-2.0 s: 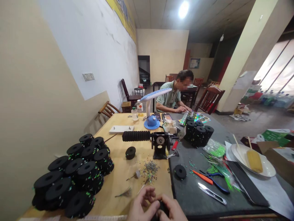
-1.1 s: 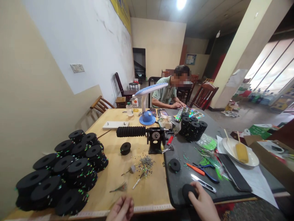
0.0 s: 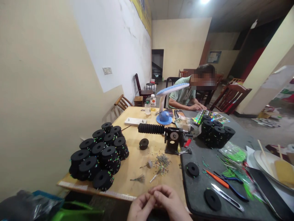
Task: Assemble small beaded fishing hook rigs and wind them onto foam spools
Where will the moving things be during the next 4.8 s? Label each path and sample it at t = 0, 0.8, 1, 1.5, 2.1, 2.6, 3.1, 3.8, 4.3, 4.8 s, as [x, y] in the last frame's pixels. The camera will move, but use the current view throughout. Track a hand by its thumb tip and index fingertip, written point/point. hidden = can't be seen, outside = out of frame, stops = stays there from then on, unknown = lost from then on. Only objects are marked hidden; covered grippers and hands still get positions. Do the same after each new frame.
dark-stemmed bunch of line stoppers: [139, 179] [139, 179] [139, 179] [140, 177] [159, 203] [161, 205] [162, 205] [165, 205] [161, 208] [160, 209]
left hand: [154, 195]/[155, 204] [153, 194]/[151, 201] [151, 193]/[149, 201] [136, 179]/[143, 177] [161, 204]/[158, 208] [168, 208]/[161, 212] [168, 211]/[161, 214] [168, 207]/[163, 206] [168, 206]/[165, 211] [168, 208]/[163, 213]
right hand: [155, 193]/[152, 194] [152, 203]/[157, 209] [151, 206]/[158, 211] [164, 196]/[167, 204] [167, 202]/[167, 211] [165, 203]/[165, 212] [164, 205]/[164, 214] [169, 200]/[168, 211] [171, 206]/[171, 219] [167, 213]/outside

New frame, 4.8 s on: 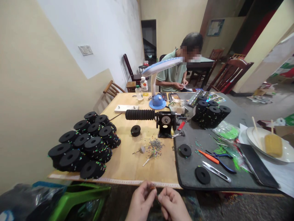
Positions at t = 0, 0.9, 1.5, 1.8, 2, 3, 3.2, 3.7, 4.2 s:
dark-stemmed bunch of line stoppers: [152, 189] [156, 197] [159, 202] [160, 204] hidden hidden hidden hidden hidden
left hand: [158, 189]/[155, 192] [157, 191]/[155, 196] [160, 195]/[158, 200] [160, 198]/[159, 200] [160, 198]/[158, 200] [149, 180]/[150, 183] [155, 191]/[156, 193] [159, 187]/[156, 195] [151, 179]/[152, 184]
right hand: [158, 192]/[162, 201] [159, 189]/[162, 199] [164, 185]/[165, 192] [166, 184]/[168, 192] [165, 185]/[166, 192] [167, 192]/[171, 199] [165, 194]/[169, 201] [165, 195]/[163, 191] [152, 187]/[159, 190]

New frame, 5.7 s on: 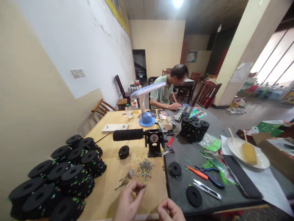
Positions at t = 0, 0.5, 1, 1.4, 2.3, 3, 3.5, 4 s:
white-stemmed bunch of line stoppers: [139, 192] outside outside [154, 220] outside outside outside outside
left hand: [144, 187]/[143, 192] [157, 215]/[149, 219] [160, 220]/outside [159, 220]/outside outside outside outside outside

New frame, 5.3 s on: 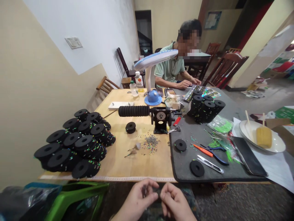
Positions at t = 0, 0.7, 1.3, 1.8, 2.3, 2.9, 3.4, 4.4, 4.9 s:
white-stemmed bunch of line stoppers: [146, 192] hidden hidden hidden hidden [144, 163] stops
left hand: [158, 193]/[157, 190] [156, 183]/[152, 192] [144, 161]/[148, 159] [154, 144]/[157, 146] [157, 149]/[159, 153] [157, 183]/[154, 182] [156, 183]/[154, 181] [157, 183]/[154, 181] [156, 186]/[158, 179]
right hand: [161, 190]/[162, 198] [154, 185]/[152, 182] [164, 173]/[167, 180] unknown

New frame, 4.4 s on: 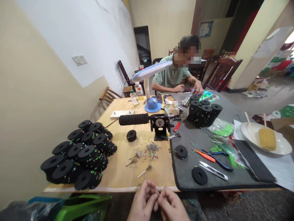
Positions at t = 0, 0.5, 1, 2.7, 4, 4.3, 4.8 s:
white-stemmed bunch of line stoppers: [145, 171] [145, 171] [145, 171] [145, 171] [152, 186] [158, 196] [159, 197]
left hand: [158, 192]/[156, 190] [157, 196]/[159, 188] [157, 188]/[156, 195] [147, 196]/[148, 203] [156, 183]/[151, 184] [162, 190]/[154, 193] [166, 193]/[156, 196]
right hand: [158, 194]/[161, 202] [156, 193]/[161, 202] [159, 196]/[161, 205] [152, 207]/[148, 190] [165, 185]/[165, 193] [163, 186]/[164, 194] [161, 187]/[162, 194]

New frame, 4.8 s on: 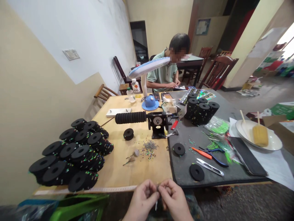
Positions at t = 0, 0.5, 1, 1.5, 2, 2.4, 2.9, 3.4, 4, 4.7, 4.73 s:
white-stemmed bunch of line stoppers: [157, 195] [158, 197] [154, 204] [154, 207] [154, 208] [153, 208] [155, 211] [153, 203] [148, 197] hidden hidden
left hand: [164, 191]/[154, 194] [161, 191]/[158, 192] [158, 196]/[155, 201] [158, 199]/[154, 204] [159, 199]/[155, 204] [160, 198]/[155, 204] [160, 198]/[157, 205] [162, 205]/[158, 206] [160, 201]/[157, 197] [152, 200]/[152, 195] [154, 202]/[153, 194]
right hand: [159, 185]/[160, 191] [162, 186]/[162, 194] [159, 197]/[163, 207] [157, 200]/[162, 210] [157, 200]/[161, 211] [159, 197]/[160, 205] [164, 190]/[165, 200] [164, 192]/[165, 201] [156, 199]/[161, 206] [160, 197]/[165, 206] [159, 197]/[165, 206]

